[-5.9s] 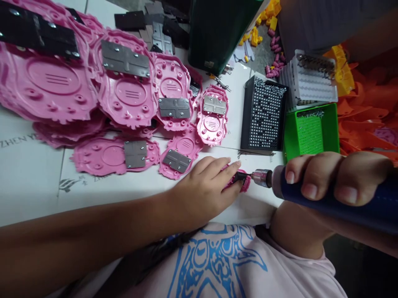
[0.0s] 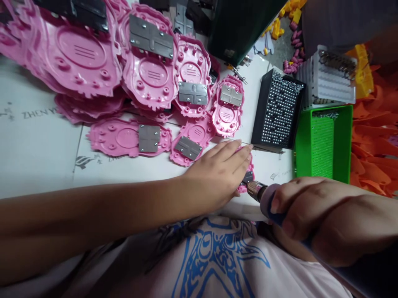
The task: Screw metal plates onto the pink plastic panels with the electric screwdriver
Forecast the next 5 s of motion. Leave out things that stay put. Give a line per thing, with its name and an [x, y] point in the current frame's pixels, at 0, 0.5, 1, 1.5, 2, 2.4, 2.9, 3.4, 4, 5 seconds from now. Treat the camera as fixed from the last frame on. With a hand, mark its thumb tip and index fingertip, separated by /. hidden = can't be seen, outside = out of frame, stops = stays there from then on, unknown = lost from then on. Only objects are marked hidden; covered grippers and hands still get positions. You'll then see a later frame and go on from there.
blue electric screwdriver: [326, 236] outside hidden hidden outside outside outside outside outside outside
pink panel with screwed-on plate: [244, 172] [243, 172] [240, 172] [239, 171] [243, 150] [225, 107] stops
left hand: [243, 185]/[251, 157] [240, 186]/[248, 158] [240, 192]/[240, 169] [239, 196]/[241, 168] [236, 184]/[238, 152] [216, 138]/[224, 109] unknown

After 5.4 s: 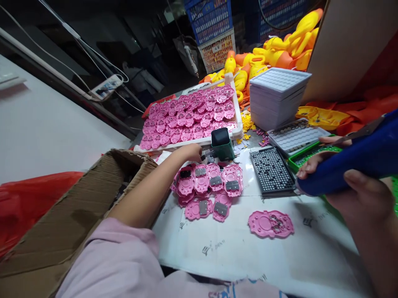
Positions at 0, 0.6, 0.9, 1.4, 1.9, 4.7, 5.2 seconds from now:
blue electric screwdriver: [353, 160] [351, 159] [354, 158] [364, 154] [374, 153] hidden [331, 174]
pink plastic panel: [271, 223] [271, 223] [271, 223] [271, 223] [276, 223] [278, 240] [279, 242]
dark metal plate: hidden hidden hidden [237, 186] hidden [272, 234] [274, 234]
left hand: [204, 159]/[200, 157] [203, 161]/[202, 158] [202, 161]/[198, 158] [235, 188]/[241, 184] [272, 217]/[272, 219] [272, 241]/[281, 237] [271, 241]/[274, 243]
right hand: [341, 170]/[326, 144] [334, 169]/[324, 142] [335, 169]/[325, 143] [346, 173]/[337, 143] [345, 176]/[333, 145] unknown

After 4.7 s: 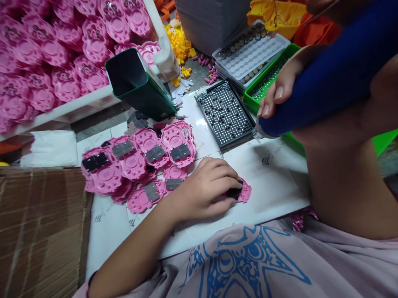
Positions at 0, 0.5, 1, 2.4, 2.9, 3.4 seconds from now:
blue electric screwdriver: hidden [322, 88] [311, 98] [307, 101] hidden hidden
left hand: [235, 198]/[243, 190] [234, 198]/[237, 198] stops

